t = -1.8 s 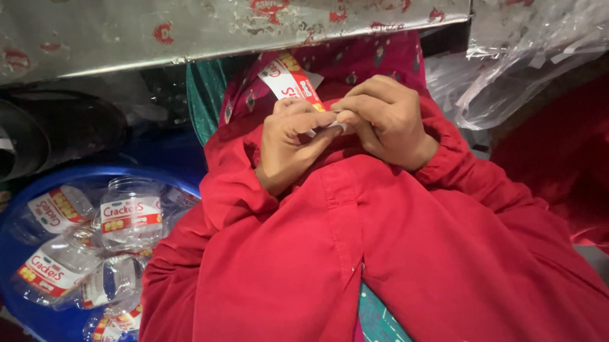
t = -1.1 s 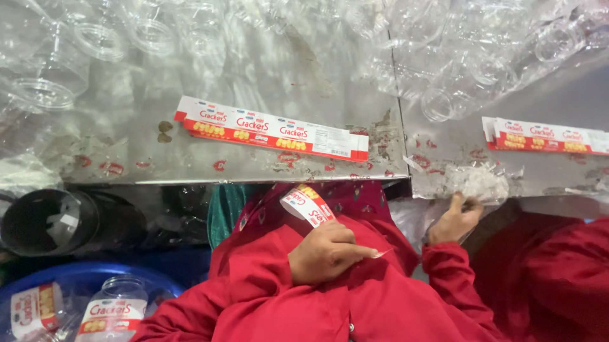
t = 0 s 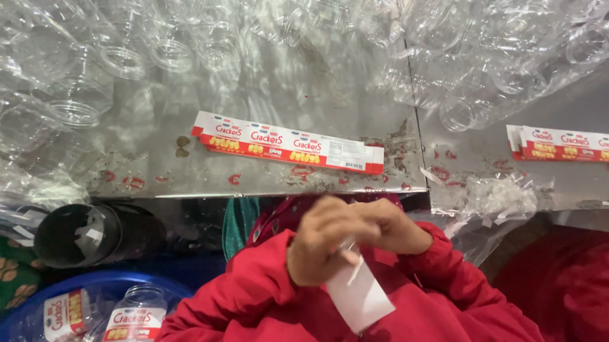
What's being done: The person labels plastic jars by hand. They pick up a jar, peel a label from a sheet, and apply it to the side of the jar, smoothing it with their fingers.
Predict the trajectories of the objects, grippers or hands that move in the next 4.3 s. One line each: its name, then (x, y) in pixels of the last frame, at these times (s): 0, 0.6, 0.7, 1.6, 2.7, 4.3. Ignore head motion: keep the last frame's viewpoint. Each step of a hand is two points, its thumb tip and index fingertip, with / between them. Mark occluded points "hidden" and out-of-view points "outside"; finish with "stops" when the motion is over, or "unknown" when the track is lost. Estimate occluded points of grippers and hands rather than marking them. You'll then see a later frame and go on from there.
red and white Crackers label: (357, 290) (349, 185) (350, 188) (341, 209) (440, 201) (413, 201)
clear plastic jar: hidden hidden hidden hidden (291, 243) (165, 118)
left hand: (367, 270)/(370, 242) (337, 171)/(329, 141) (328, 158)/(317, 128) unknown
right hand: (353, 237)/(342, 226) (365, 193)/(359, 183) (367, 193)/(363, 183) (362, 196)/(357, 189) (443, 191)/(441, 178) (438, 204)/(436, 200)

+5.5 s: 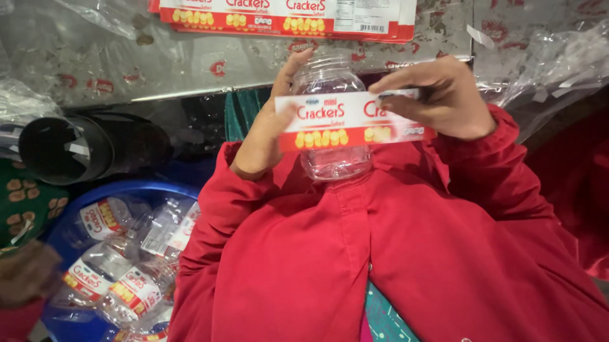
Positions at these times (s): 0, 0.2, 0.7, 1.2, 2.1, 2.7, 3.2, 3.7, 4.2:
red and white Crackers label: (354, 120) (352, 129) (341, 99) (359, 84) (226, 227) hidden hidden hidden hidden
red and white Crackers label: hidden hidden hidden hidden (291, 7) (279, 24) (302, 42) (310, 62) (395, 73)
clear plastic jar: (331, 119) (328, 118) (320, 114) (344, 87) (223, 227) hidden hidden hidden hidden
left hand: (280, 107)/(305, 56) (313, 125)/(304, 54) (291, 98)/(285, 86) (339, 127)/(316, 117) (231, 130)/(214, 113) (334, 39)/(333, 37) (372, 99)/(371, 88) (371, 110)/(373, 90) (356, 110)/(351, 107)
right hand: (389, 100)/(378, 85) (383, 111)/(374, 100) (361, 112)/(379, 49) (359, 106)/(355, 87) (368, 49)/outside (381, 50)/(388, 19) (393, 71)/(395, 32) (405, 60)/(390, 69) (446, 72)/(444, 61)

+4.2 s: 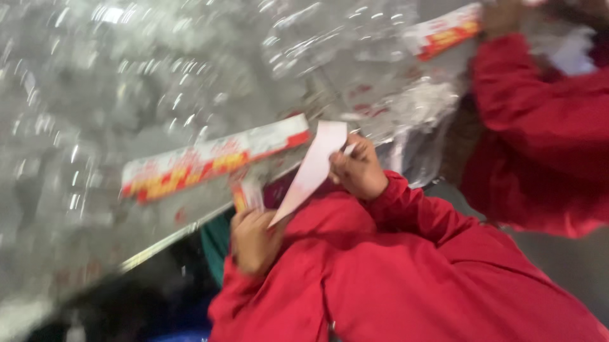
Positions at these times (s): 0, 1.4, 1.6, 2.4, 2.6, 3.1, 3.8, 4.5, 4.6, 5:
red and white Crackers label: (300, 181) (291, 214) (303, 212) (289, 208) (297, 209) (369, 195) (318, 172) (298, 196) (296, 205) (291, 211)
clear plastic jar: (184, 118) (184, 118) (184, 118) (184, 118) (184, 118) (184, 118) (284, 221) (283, 211) stops
left hand: (285, 217)/(280, 216) (290, 240)/(287, 227) (291, 243)/(288, 224) (285, 229)/(284, 227) (326, 272)/(317, 258) (203, 143)/(141, 115) (262, 195)/(262, 171) (232, 215)/(254, 172) (229, 218)/(253, 171) (268, 216)/(252, 175)
right hand: (329, 169)/(324, 163) (295, 216)/(296, 215) (367, 157)/(356, 168) (386, 171)/(400, 143) (315, 238)/(301, 200) (363, 188)/(353, 171) (341, 164)/(338, 157) (325, 179)/(316, 167) (320, 188)/(308, 174) (317, 199)/(302, 172)

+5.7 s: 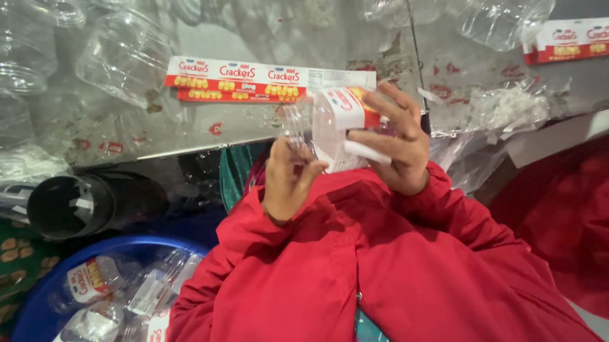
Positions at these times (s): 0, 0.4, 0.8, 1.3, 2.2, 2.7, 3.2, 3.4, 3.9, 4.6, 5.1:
red and white Crackers label: (347, 123) (353, 134) (197, 210) (95, 290) stops
red and white Crackers label: hidden hidden hidden (228, 92) (234, 88) (242, 90) (242, 91) (240, 91) (137, 178) (56, 269) (63, 246)
clear plastic jar: (335, 129) (338, 138) (178, 213) (101, 292) stops
stack of Crackers label strips: (270, 81) (270, 81) (259, 84) (245, 88) (251, 83) (253, 85) (253, 85) (253, 85) (255, 78) (252, 92) (220, 92)
left hand: (322, 160)/(302, 151) (332, 172)/(312, 162) (199, 213)/(175, 219) (231, 160)/(216, 135) (291, 101)/(288, 89) (286, 101)/(286, 93) (286, 98)/(278, 98) (284, 95)/(277, 92) (44, 187)/(38, 184) (20, 269)/(12, 269) (48, 245)/(41, 244)
right hand: (355, 149)/(353, 133) (360, 134)/(357, 115) (342, 106)/(337, 94) (316, 113)/(318, 82) (329, 108)/(319, 104) (298, 137)/(291, 133) (302, 138)/(293, 124) (299, 134)/(291, 105) (293, 128)/(287, 88) (290, 110)/(303, 87) (292, 90)/(298, 83)

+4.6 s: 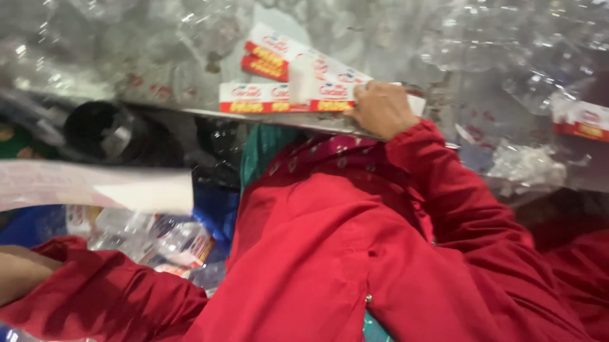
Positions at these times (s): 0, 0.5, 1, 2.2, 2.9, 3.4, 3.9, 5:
red and white Crackers label: (90, 187) (123, 164) (282, 134) (314, 132) (298, 137) (294, 119) (290, 126) (316, 103)
clear plastic jar: hidden hidden hidden (298, 180) (298, 180) (298, 180) (298, 180) (317, 177)
stack of Crackers label strips: (324, 85) (304, 72) (299, 81) (319, 78) (336, 80) stops
left hand: (60, 175)/(53, 172) (112, 158)/(106, 155) (292, 113)/(281, 105) (311, 118)/(315, 107) (302, 106)/(298, 98) (292, 116)/(274, 121) (288, 120)/(275, 121) (307, 127)/(312, 124)
right hand: (344, 114)/(362, 97) (354, 97)/(359, 93) (362, 105)/(351, 97) (325, 116)/(318, 92) (319, 93)/(328, 84) (301, 62)/(281, 20) (301, 52)/(295, 8) (338, 194)/(316, 153)

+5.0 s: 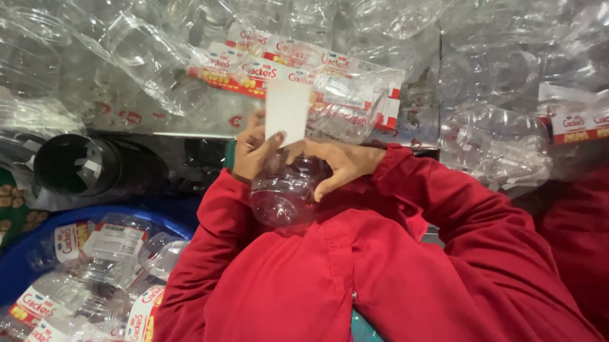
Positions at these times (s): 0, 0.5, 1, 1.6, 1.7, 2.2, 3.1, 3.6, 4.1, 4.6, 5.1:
red and white Crackers label: (287, 112) (316, 109) (289, 36) (352, 168) (345, 175) (347, 175) (392, 163) (297, 171) (332, 173) (354, 181) (357, 179)
clear plastic jar: (287, 192) (320, 206) hidden hidden hidden hidden hidden hidden hidden hidden hidden
left hand: (282, 136)/(288, 132) (310, 108)/(319, 109) outside (344, 184)/(347, 173) (343, 182)/(346, 172) (341, 184)/(342, 169) (334, 197)/(333, 188) (266, 161)/(257, 175) (353, 200)/(358, 187) (353, 207)/(356, 184) (345, 200)/(350, 182)
right hand: (319, 201)/(293, 163) (343, 180)/(332, 150) outside (359, 165)/(359, 143) (357, 172)/(356, 152) (363, 167)/(367, 152) (423, 155)/(414, 148) (396, 179)/(401, 157) (371, 183)/(371, 172) (511, 164)/(495, 169) (480, 194)/(503, 187)

